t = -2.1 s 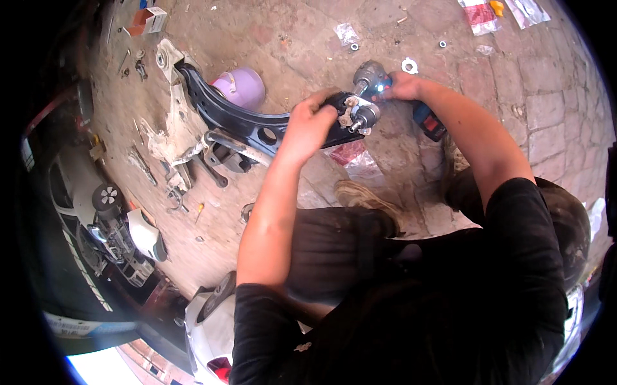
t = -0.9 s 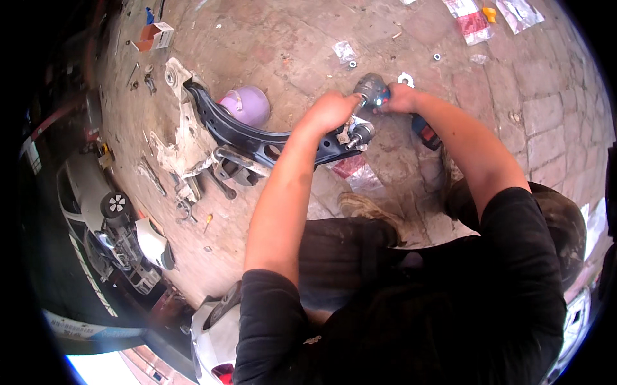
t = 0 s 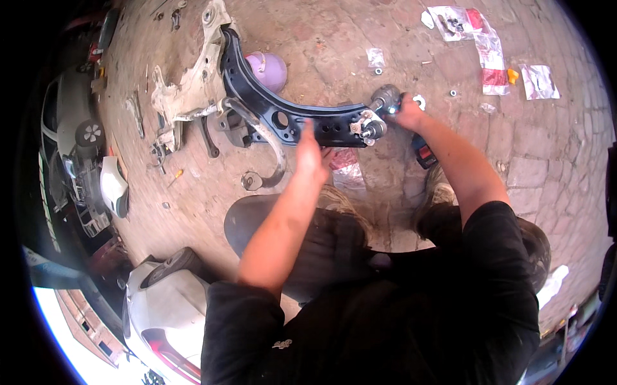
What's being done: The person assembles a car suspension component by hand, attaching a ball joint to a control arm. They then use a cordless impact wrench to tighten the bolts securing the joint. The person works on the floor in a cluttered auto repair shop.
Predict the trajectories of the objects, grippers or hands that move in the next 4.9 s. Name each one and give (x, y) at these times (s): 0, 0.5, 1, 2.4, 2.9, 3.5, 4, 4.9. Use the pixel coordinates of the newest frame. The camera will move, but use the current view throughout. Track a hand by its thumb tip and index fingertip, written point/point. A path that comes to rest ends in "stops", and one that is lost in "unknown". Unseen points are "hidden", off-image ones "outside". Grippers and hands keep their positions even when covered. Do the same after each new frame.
cordless impact wrench: (393, 103) (390, 104) (385, 113) (400, 164) (400, 164) (400, 164) (400, 164) (380, 126)
left hand: (309, 121)/(318, 127) (286, 122)/(302, 121) (286, 122)/(304, 120) (285, 121)/(302, 120) (285, 121)/(303, 119) (286, 121)/(303, 119) (354, 140)/(346, 133) (370, 128)/(370, 121)
right hand: (384, 116)/(401, 94) (381, 116)/(393, 85) (383, 119)/(381, 83) (353, 130)/(348, 121) (353, 129)/(347, 118) (352, 131)/(344, 118) (359, 129)/(351, 98) (375, 140)/(385, 123)

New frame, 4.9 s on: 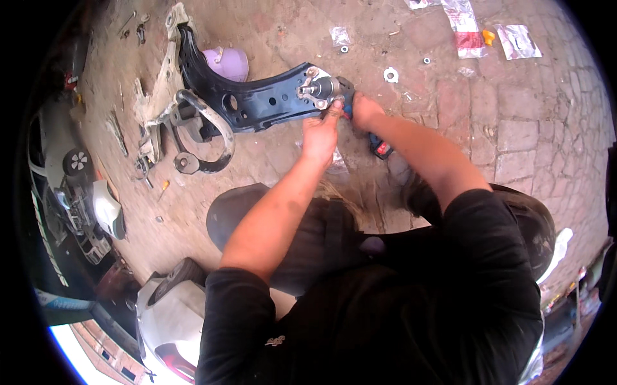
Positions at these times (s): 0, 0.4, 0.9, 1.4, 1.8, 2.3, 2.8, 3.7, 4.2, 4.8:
cordless impact wrench: (353, 103) (372, 110) (374, 99) (369, 103) (368, 105) (369, 104) stops
right hand: (351, 118)/(359, 99) (364, 127)/(372, 111) (361, 113)/(370, 107) (360, 114)/(367, 114) (357, 114)/(369, 118) (362, 115)/(371, 118) (362, 114)/(370, 116) (363, 113)/(369, 112) stops

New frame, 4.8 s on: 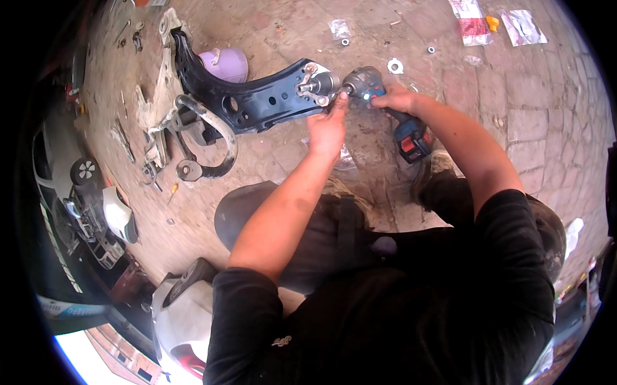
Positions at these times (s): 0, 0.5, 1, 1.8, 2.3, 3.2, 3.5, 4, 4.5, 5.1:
cordless impact wrench: (377, 92) (375, 91) (375, 94) (374, 90) (373, 93) (370, 95) (370, 94) (371, 94) (372, 95) (373, 112)
dusty subframe with sway bar: (161, 99) (166, 97) (166, 96) (167, 92) (170, 90) (167, 91) (164, 96) (161, 97) (161, 100) (156, 112)
left hand: (344, 94)/(341, 91) (343, 94)/(337, 86) (343, 94)/(338, 86) (342, 94)/(339, 87) (342, 94)/(337, 85) (342, 94)/(337, 87) (346, 94)/(346, 95) (349, 94)/(346, 90) (350, 91)/(352, 98) (341, 100)/(342, 96)
right hand: (369, 104)/(374, 105) (365, 104)/(373, 105) (365, 105)/(370, 105) (364, 103)/(372, 102) (361, 105)/(368, 104) (361, 106)/(368, 108) (362, 103)/(364, 105) (363, 106)/(371, 106) (363, 105)/(367, 110) (352, 103)/(360, 110)

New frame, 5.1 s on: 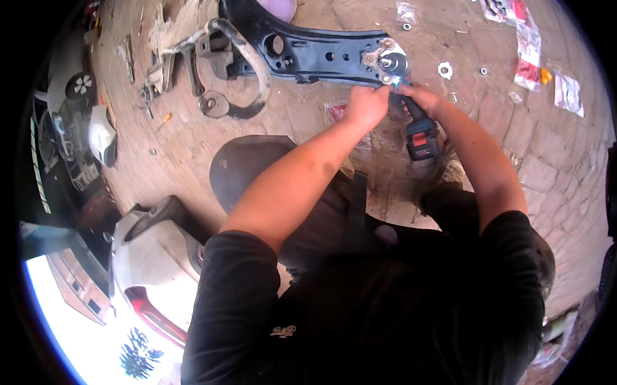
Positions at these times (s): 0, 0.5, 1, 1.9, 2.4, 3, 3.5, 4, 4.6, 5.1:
cordless impact wrench: (409, 104) (410, 110) (402, 116) (410, 91) (406, 105) (406, 105) (403, 106) (388, 110) stops
dusty subframe with sway bar: (183, 27) (170, 42) (168, 43) (183, 25) (182, 29) (181, 30) (182, 29) (189, 26) stops
left hand: (390, 81)/(391, 77) (392, 82)/(393, 78) (392, 84)/(393, 83) (327, 57)/(350, 46) (331, 62)/(352, 47) stops
right hand: (392, 87)/(395, 96) (391, 85)/(394, 94) (382, 91)/(384, 100) (393, 81)/(406, 85) (391, 80)/(400, 81) (389, 82)/(397, 86) (385, 81)/(395, 83) (372, 77)/(378, 86) (371, 77)/(376, 85) (372, 76)/(374, 79)

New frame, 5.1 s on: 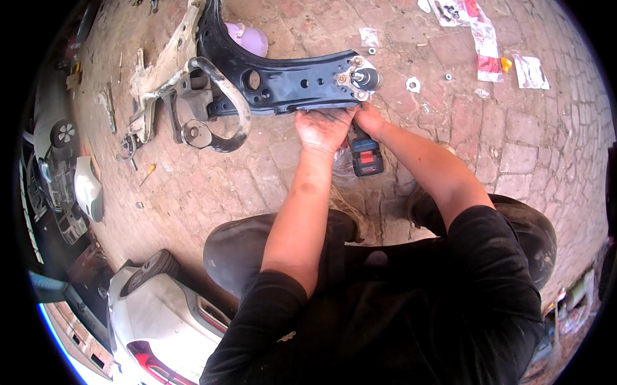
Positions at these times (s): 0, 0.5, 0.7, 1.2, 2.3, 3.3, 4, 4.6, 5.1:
black control arm with ball joint: (276, 80) (275, 80) (276, 80) (278, 84) (284, 103) (211, 26) hidden hidden hidden
cordless impact wrench: (361, 135) (359, 134) (360, 135) (367, 142) (409, 84) (530, 90) hidden hidden hidden
dusty subframe with sway bar: (168, 64) (166, 65) (167, 64) (167, 69) (176, 77) (159, 71) (159, 71) hidden hidden
left hand: (302, 95)/(322, 79) (302, 95)/(322, 79) (302, 95)/(322, 79) (309, 92)/(330, 78) (372, 99)/(377, 104) (259, 273)/(274, 268) unknown
right hand: (345, 104)/(347, 108) (342, 104)/(346, 107) (342, 104)/(345, 107) (347, 113)/(349, 116) (411, 99)/(425, 78) (568, 261)/(560, 258) unknown

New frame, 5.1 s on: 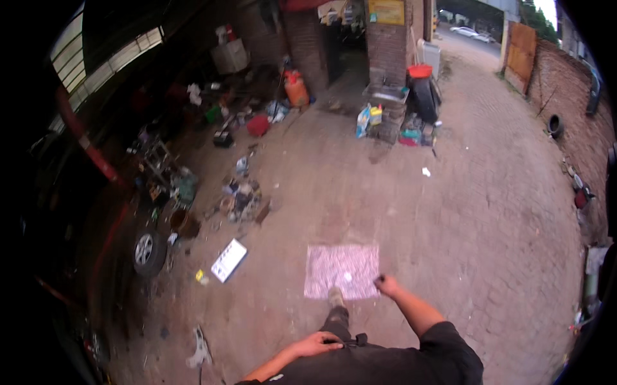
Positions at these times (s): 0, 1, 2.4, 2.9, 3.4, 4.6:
left hand: (341, 347)/(342, 345) (336, 166)/(335, 175) (279, 131)/(277, 136) (313, 93)/(311, 94) (311, 92)/(312, 93) (325, 88)/(325, 90)
right hand: (374, 281)/(377, 282) (359, 163)/(361, 166) (350, 99)/(351, 102) (373, 106)/(375, 109) (362, 52)/(364, 50) (368, 42)/(370, 38)

